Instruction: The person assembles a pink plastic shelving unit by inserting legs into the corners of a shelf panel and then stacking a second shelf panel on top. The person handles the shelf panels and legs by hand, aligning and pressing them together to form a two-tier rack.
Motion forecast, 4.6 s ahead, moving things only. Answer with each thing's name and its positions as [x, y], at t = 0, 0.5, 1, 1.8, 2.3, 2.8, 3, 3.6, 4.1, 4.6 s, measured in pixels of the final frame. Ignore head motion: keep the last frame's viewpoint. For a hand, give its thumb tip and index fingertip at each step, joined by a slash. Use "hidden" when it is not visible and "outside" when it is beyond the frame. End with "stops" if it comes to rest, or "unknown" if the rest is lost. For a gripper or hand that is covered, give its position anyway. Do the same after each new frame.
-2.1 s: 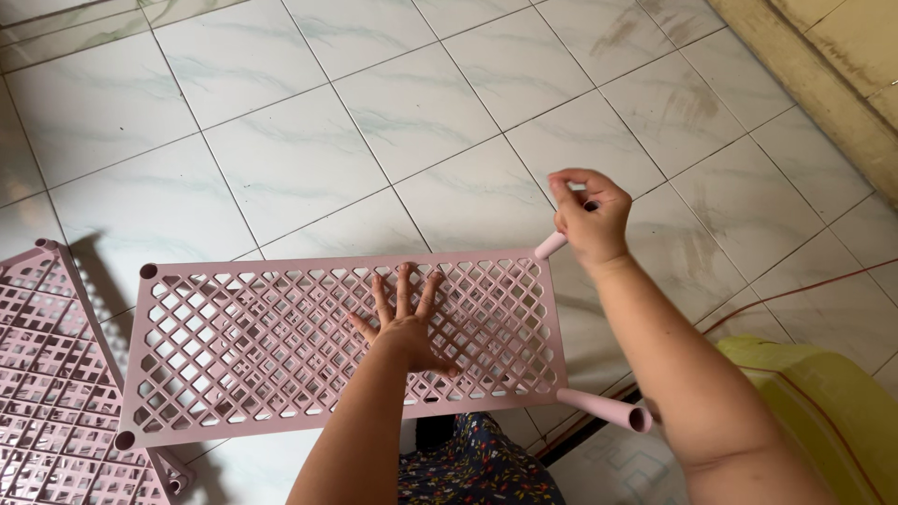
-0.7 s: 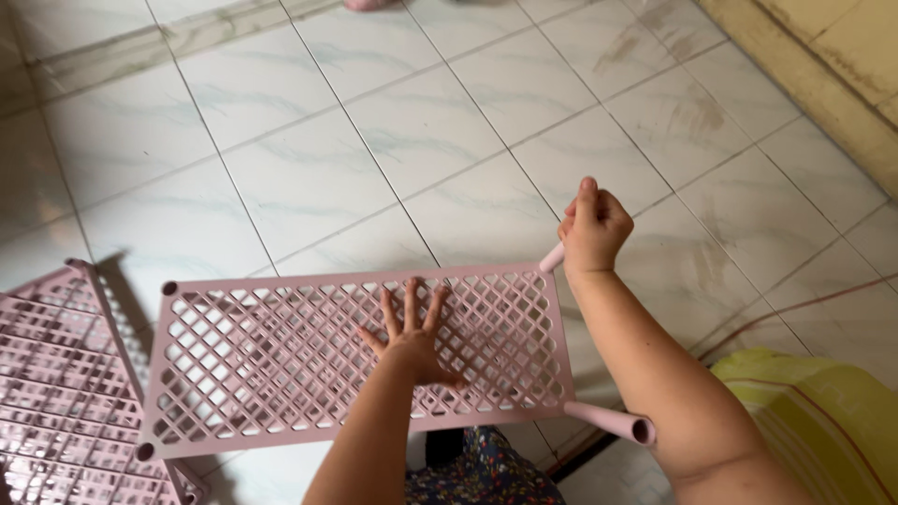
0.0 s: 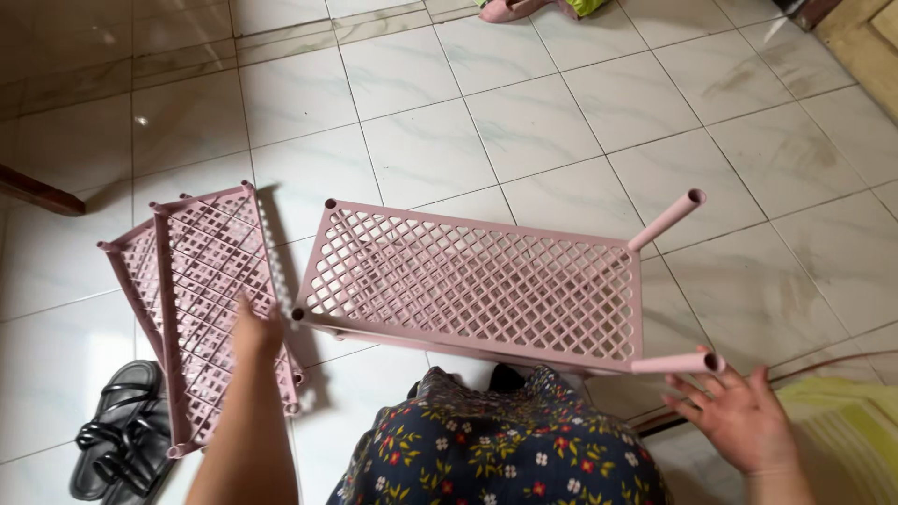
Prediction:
pink lattice shelf rack: [474, 285] [474, 285] [474, 285] [474, 285] [474, 285] [474, 285] [474, 285] [474, 285] [586, 259] [593, 248]
pink plastic tube leg: hidden hidden outside [891, 469] [506, 340] [487, 321] [473, 329] [478, 337] [465, 342] [468, 335]
left hand: [278, 303]/[240, 290] [414, 356]/[410, 344] [450, 316]/[444, 292] [480, 340]/[474, 308] [426, 348]/[417, 325] [434, 332]/[417, 309] [438, 323]/[425, 301] [439, 324]/[432, 283] [435, 335]/[448, 310] [452, 364]/[470, 297]
right hand: [764, 364]/[701, 355] [754, 352]/[756, 321] outside outside [519, 328]/[533, 303] [525, 323]/[529, 309] [500, 353]/[496, 324] [484, 341]/[482, 322] [474, 350]/[467, 332] [474, 348]/[470, 350]

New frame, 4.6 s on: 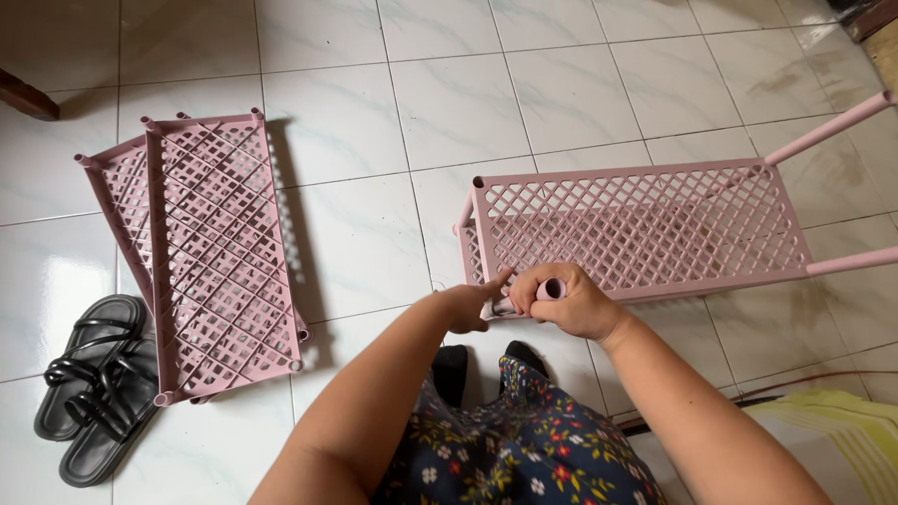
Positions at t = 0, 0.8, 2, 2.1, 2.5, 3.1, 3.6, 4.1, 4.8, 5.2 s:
pink plastic tube leg: [530, 296] [523, 276] [513, 280] stops
left hand: [483, 326]/[510, 263] [503, 312]/[506, 259] [504, 310]/[504, 262] [503, 311]/[502, 282] [504, 310]/[505, 270] [501, 313]/[492, 299] [498, 312]/[498, 268] [501, 314]/[488, 293] [502, 316]/[495, 283] [498, 314]/[494, 270]
right hand: [533, 311]/[533, 311] [506, 285]/[496, 283] [507, 242]/[501, 257] [503, 273]/[486, 264] [516, 252]/[506, 258] [493, 277]/[485, 279] [499, 244]/[496, 245] [498, 265]/[496, 275] [490, 279]/[506, 297] [502, 242]/[503, 265]

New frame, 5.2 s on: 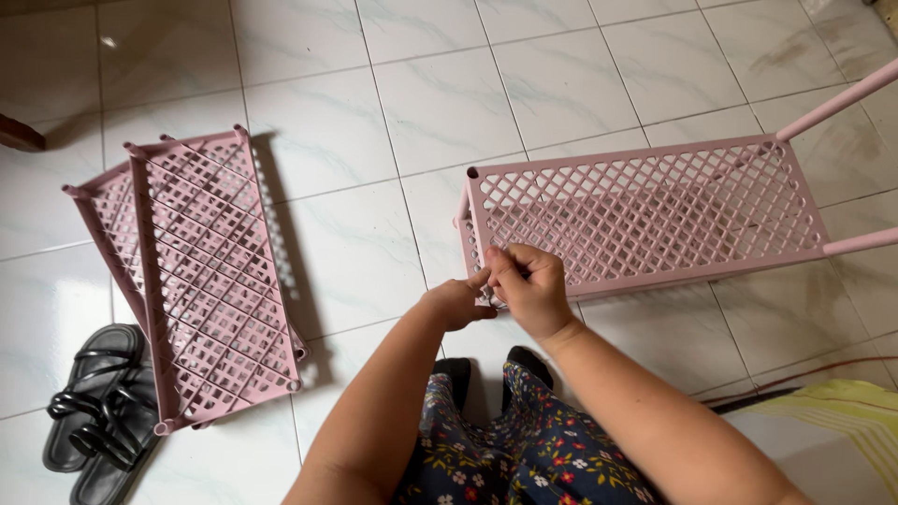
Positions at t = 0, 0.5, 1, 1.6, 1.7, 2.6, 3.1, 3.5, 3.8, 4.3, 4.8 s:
left hand: [495, 318]/[489, 272] [498, 318]/[482, 297] [495, 319]/[488, 282] [496, 319]/[493, 269] [496, 318]/[488, 276] [497, 317]/[489, 278] [496, 318]/[492, 268] [495, 318]/[491, 268] [498, 317]/[484, 290] stops
right hand: [490, 250]/[493, 275] [479, 276]/[489, 293] [490, 276]/[476, 268] [495, 253]/[498, 268] [483, 262]/[484, 272] [484, 270]/[477, 279] [497, 264]/[499, 277] [496, 272]/[474, 252] [485, 274]/[482, 277] [489, 272]/[471, 263] [478, 268]/[471, 275]

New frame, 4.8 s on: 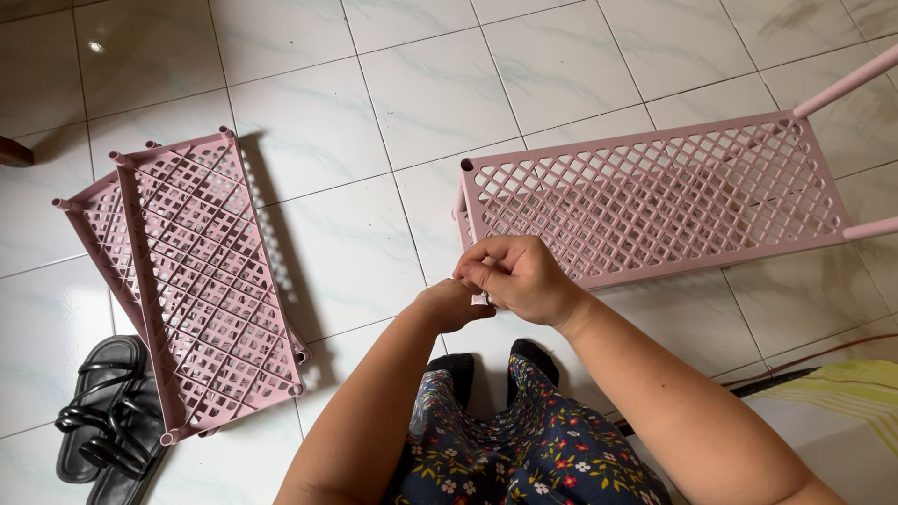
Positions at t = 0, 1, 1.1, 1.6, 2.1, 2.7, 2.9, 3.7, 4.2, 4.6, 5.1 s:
pink lattice shelf rack: [650, 205] [653, 261] [653, 261] [653, 261] [653, 261] [641, 299] [639, 281] [608, 235] [607, 236] [612, 239] [618, 245]
pink plastic tube leg: [492, 285] [500, 296] [502, 306] [464, 299] [469, 304] hidden hidden hidden hidden hidden hidden
pink plastic tube leg: hidden hidden hidden outside outside [878, 347] [619, 239] [455, 183] [443, 187] stops
left hand: [493, 315]/[481, 289] [516, 317]/[504, 247] [519, 300]/[502, 235] [473, 261]/[468, 262] [464, 275]/[468, 261] [511, 343]/[511, 345] [538, 358]/[544, 352] [539, 367]/[543, 384] stops
right hand: [469, 272]/[462, 279] [537, 289]/[541, 253] [617, 332]/[625, 298] outside outside outside [660, 211]/[689, 180] [443, 176]/[428, 172] [430, 164]/[408, 172] [436, 157]/[420, 167] [425, 174]/[402, 180]

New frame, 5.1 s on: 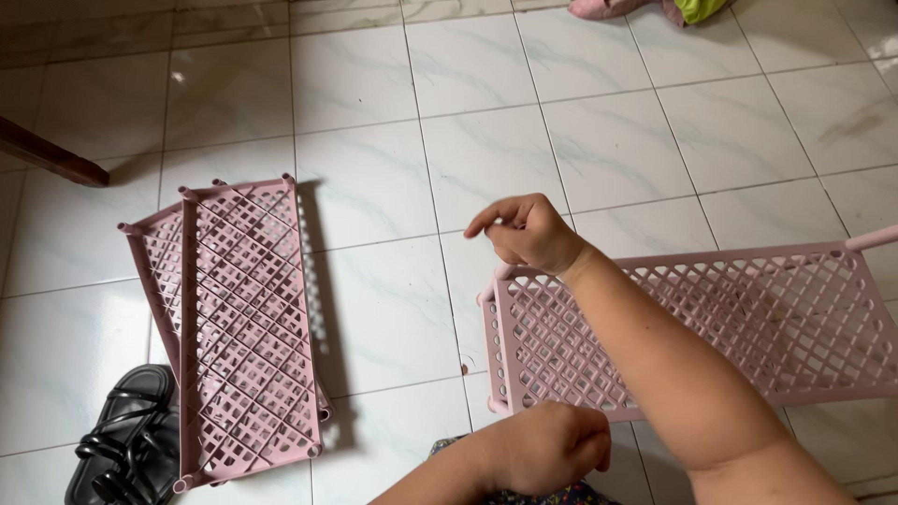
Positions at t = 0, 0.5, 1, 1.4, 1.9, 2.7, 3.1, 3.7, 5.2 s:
right hand: [492, 237]/[470, 240] [487, 215]/[474, 214] [479, 221]/[474, 232] [470, 223]/[458, 221] [475, 223]/[484, 240] [474, 234]/[469, 246] [482, 200]/[485, 222] [473, 225]/[486, 237] [483, 250]/[465, 233]

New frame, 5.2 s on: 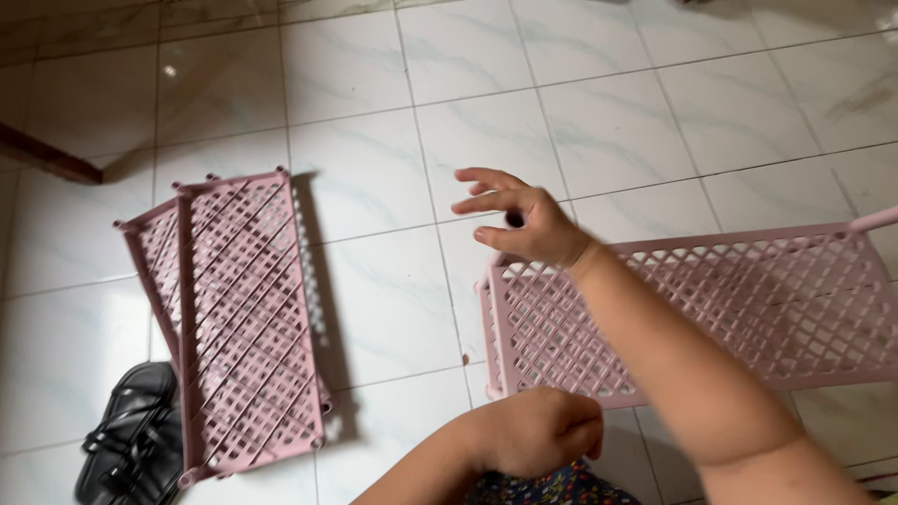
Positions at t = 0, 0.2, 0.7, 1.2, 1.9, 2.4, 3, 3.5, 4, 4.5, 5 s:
pink lattice shelf rack: [690, 316] [695, 314] [691, 308] [695, 312] [694, 312] [694, 312] [692, 314] [692, 311] [686, 315] [627, 328] [591, 335]
pink plastic tube leg: [508, 236] [507, 237] [509, 233] [507, 242] [507, 243] [505, 242] [503, 242] [505, 241] [498, 241] [437, 200] [437, 200]
left hand: [592, 434]/[591, 453] [597, 437]/[594, 454] [595, 433]/[596, 448] [595, 438]/[594, 456] [593, 434]/[594, 453] [592, 434]/[593, 453] [591, 429]/[589, 449] [588, 434]/[587, 453] [582, 434]/[582, 450] [455, 325]/[462, 325] [361, 300]/[378, 290]
right hand: [482, 232]/[463, 216] [489, 241]/[469, 242] [492, 184]/[484, 184] [472, 221]/[465, 230] [468, 214]/[446, 204] [474, 197]/[471, 210] [485, 179]/[487, 199] [459, 223]/[452, 233] [477, 174]/[481, 202] [615, 316]/[639, 265] [649, 381]/[678, 341]

